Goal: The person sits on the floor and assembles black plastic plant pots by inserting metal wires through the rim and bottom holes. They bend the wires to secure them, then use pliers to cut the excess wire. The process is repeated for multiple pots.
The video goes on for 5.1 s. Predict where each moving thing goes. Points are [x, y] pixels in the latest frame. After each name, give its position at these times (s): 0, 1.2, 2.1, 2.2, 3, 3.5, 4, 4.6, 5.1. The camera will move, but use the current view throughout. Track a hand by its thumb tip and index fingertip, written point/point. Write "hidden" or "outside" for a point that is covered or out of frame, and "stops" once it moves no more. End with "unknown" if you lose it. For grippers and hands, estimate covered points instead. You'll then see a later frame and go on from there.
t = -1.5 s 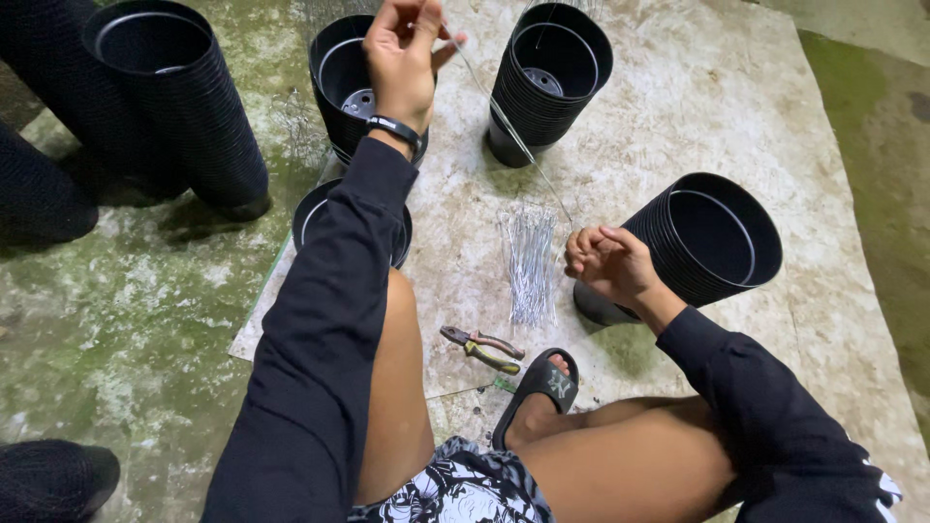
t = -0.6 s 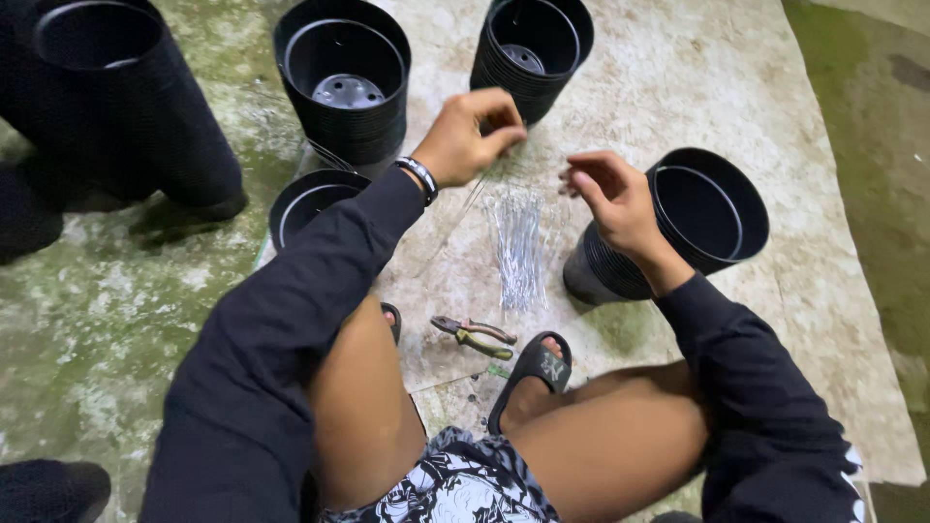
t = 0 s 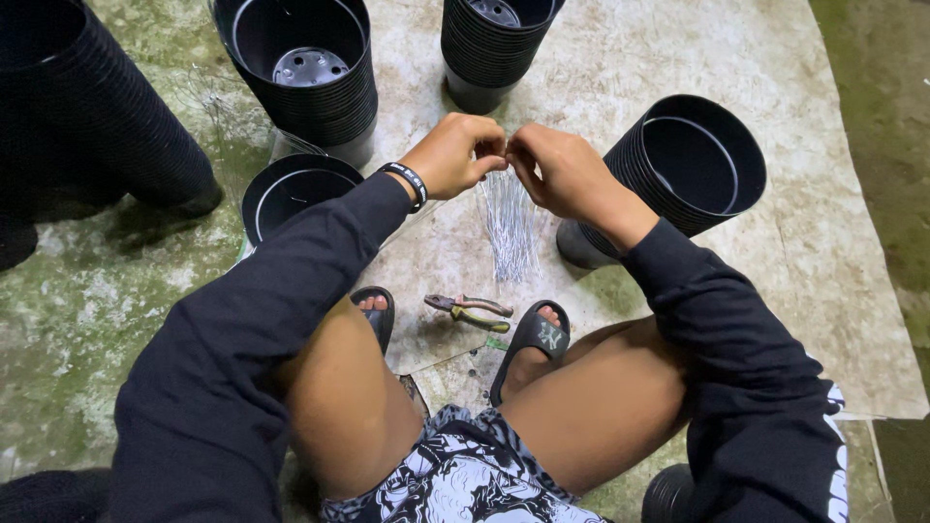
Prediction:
three-strand metal wire hanger: [503, 154] [383, 302] [372, 327] [372, 327] [370, 328] [370, 325] [366, 329] [366, 331] [419, 278]
pliers with yellow and red handles: [465, 309] [460, 307] [456, 299] [453, 300] [444, 298] [446, 296] [444, 299] [446, 294] [456, 300]
left hand: [505, 164]/[496, 152] [465, 249]/[465, 251] [434, 280]/[434, 283] [435, 280]/[436, 283] [433, 275]/[432, 279] [435, 273]/[435, 276] [437, 276]/[436, 277] [429, 273]/[433, 275] [443, 266]/[439, 268]
right hand: [515, 161]/[519, 154] [453, 324]/[463, 288] [440, 306]/[434, 301] [441, 310]/[434, 308] [435, 304]/[430, 298] [432, 311]/[441, 291] [421, 313]/[437, 308] [429, 300]/[441, 287] [442, 304]/[456, 277]

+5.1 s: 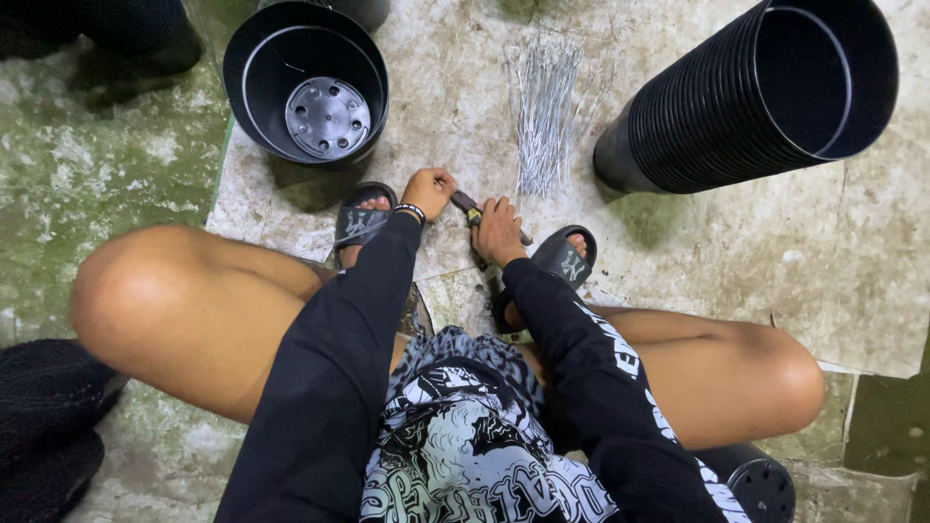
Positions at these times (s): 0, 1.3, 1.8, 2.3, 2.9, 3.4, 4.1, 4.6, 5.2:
three-strand metal wire hanger: [440, 183] [383, 211] [377, 204] [388, 193] [391, 195] [388, 203] [389, 221] [468, 196] [544, 121]
left hand: [468, 175]/[463, 176] [474, 187]/[469, 185] [463, 183]/[463, 184] [470, 186]/[468, 186] [473, 191]/[471, 191] [474, 193]/[469, 192] [473, 186]/[471, 187] [479, 180]/[477, 179] [526, 132]/[524, 134]
right hand: [460, 217]/[480, 190] [455, 172]/[458, 175] [455, 190]/[450, 171] [449, 196]/[450, 180] [450, 194]/[459, 186] [451, 193]/[461, 187] [448, 181]/[463, 184] [457, 167]/[466, 173] [569, 85]/[573, 97]

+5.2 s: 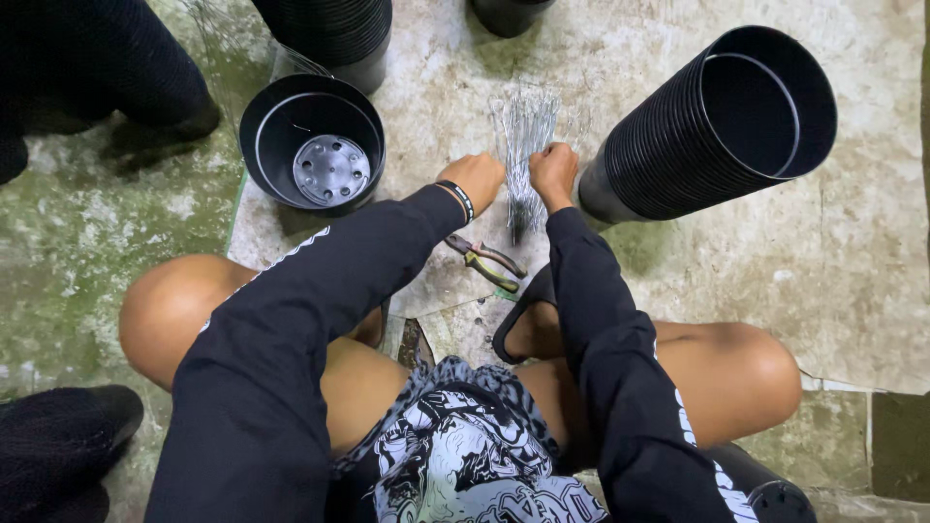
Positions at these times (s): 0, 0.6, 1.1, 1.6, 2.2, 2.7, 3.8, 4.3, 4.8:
three-strand metal wire hanger: [514, 163] [455, 125] [488, 123] [519, 110] [524, 118] [517, 129] [518, 125] [519, 125] [508, 145]
left hand: [499, 174]/[498, 176] [422, 112]/[423, 109] [485, 105]/[477, 100] [519, 105]/[527, 81] [515, 106]/[544, 71] [516, 106]/[519, 92] [517, 109]/[524, 94] [523, 97]/[521, 92] [531, 132]/[523, 126]
right hand: [532, 130]/[537, 140] [458, 150]/[464, 113] [506, 151]/[495, 144] [521, 135]/[512, 125] [523, 138]/[518, 133] [521, 136]/[520, 138] [526, 131]/[526, 130] [534, 125]/[541, 127] [542, 122]/[542, 119]

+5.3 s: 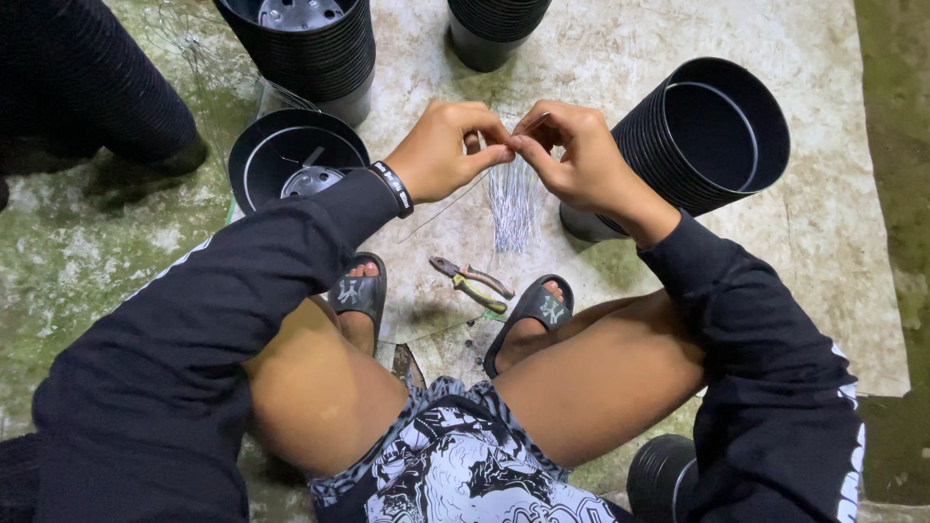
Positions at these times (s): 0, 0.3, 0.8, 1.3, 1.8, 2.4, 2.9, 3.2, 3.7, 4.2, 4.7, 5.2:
three-strand metal wire hanger: [491, 166] [503, 149] [505, 148] [512, 140] [578, 123] [584, 119] [576, 116] [576, 124] [531, 131] [480, 102] [425, 97] [422, 104]
left hand: [509, 158]/[500, 148] [510, 159]/[498, 151] [512, 159]/[500, 155] [503, 150]/[503, 139] [394, 106]/[400, 101] [403, 50]/[407, 49] [410, 69]/[410, 77] [416, 108]/[418, 116] [514, 142]/[516, 103] [455, 26]/[465, 22] [398, 2]/[405, 17] [399, 20]/[393, 35]
right hand: [513, 142]/[517, 142] [513, 143]/[517, 145] [514, 141]/[517, 144] [530, 131]/[533, 127] [629, 117]/[632, 119] [663, 104]/[664, 109] [676, 100]/[682, 104] [684, 104]/[693, 116] [553, 117]/[562, 128] [543, 158]/[533, 154] [555, 203]/[553, 209] [559, 210]/[566, 205]

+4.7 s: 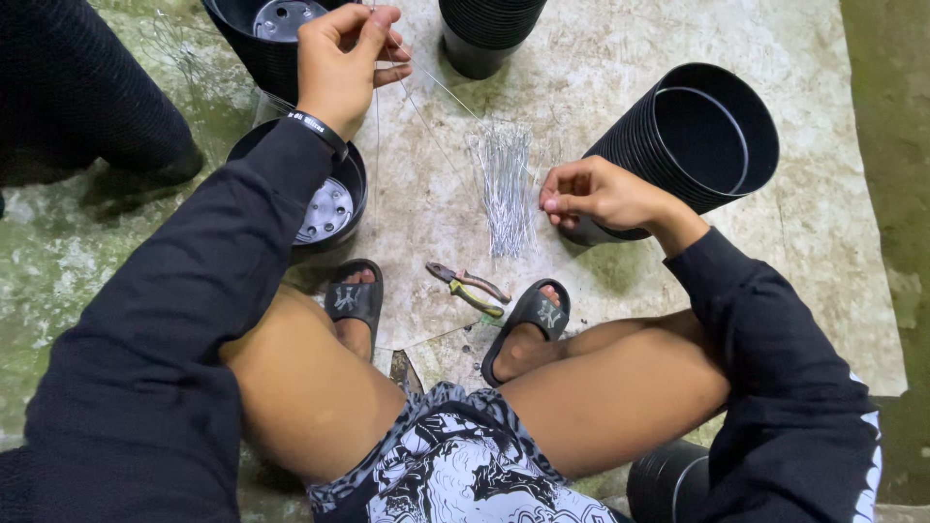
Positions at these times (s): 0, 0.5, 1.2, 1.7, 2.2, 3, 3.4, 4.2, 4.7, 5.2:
three-strand metal wire hanger: [417, 105] [414, 112] [425, 98] [519, 131] [566, 149] [586, 141] [598, 146] [550, 152] [572, 146] [733, 151]
left hand: [388, 12]/[395, 27] [389, 30]/[384, 45] [399, 23]/[402, 23] [519, 122]/[519, 98] [498, 185]/[501, 208] [440, 176]/[413, 194] [419, 147]/[408, 146] [501, 171]/[499, 112] unknown
right hand: [548, 206]/[547, 212] [553, 213]/[559, 208] [564, 182]/[567, 180] [522, 122]/[525, 118] [674, 47]/[659, 65] [663, 80]/[654, 98] [663, 81]/[654, 99] [589, 107]/[587, 116] [607, 98]/[606, 109] [834, 87]/[819, 98]

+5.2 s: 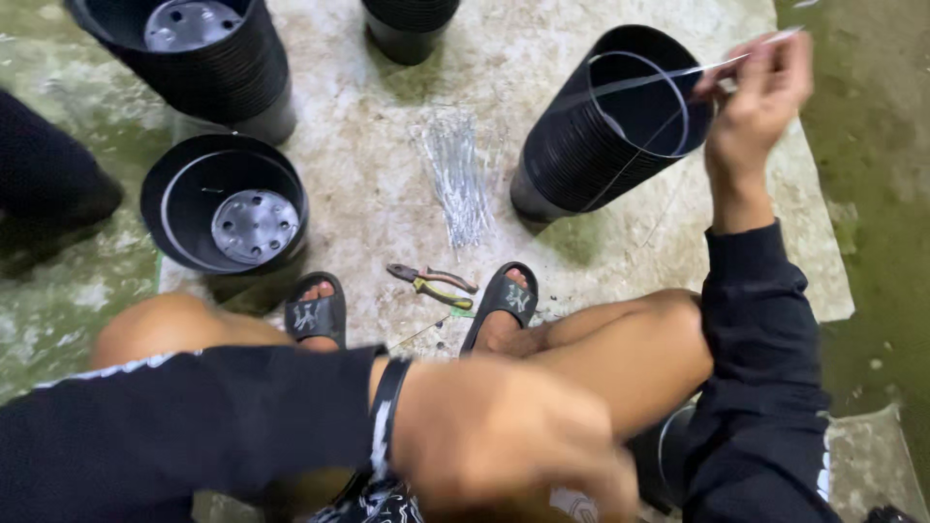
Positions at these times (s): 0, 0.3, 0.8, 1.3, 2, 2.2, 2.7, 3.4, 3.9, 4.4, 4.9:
three-strand metal wire hanger: [676, 116] [802, 67] [796, 77] [767, 86] [740, 94] [712, 105] [710, 14] outside outside [545, 1] [411, 1]
black plastic plant pot: [639, 97] [639, 97] [639, 100] [692, 31] [455, 192] [454, 191] [449, 181] [449, 181] [446, 182] [450, 230] [410, 262]
left hand: outside [608, 218]/[615, 209] [623, 147]/[623, 146] [660, 105]/[666, 86] [467, 342]/[470, 329] [483, 340]/[484, 317] [273, 78]/[298, 71] [274, 48]/[295, 51] [310, 43]/[339, 44] [311, 149]/[336, 148] [260, 163]/[283, 171]
right hand: [766, 40]/[753, 53] outside outside outside [918, 96]/[879, 95] [917, 70]/[874, 67] outside [612, 207]/[600, 177] [609, 111]/[598, 106] [594, 125]/[579, 115] [568, 195]/[563, 182]

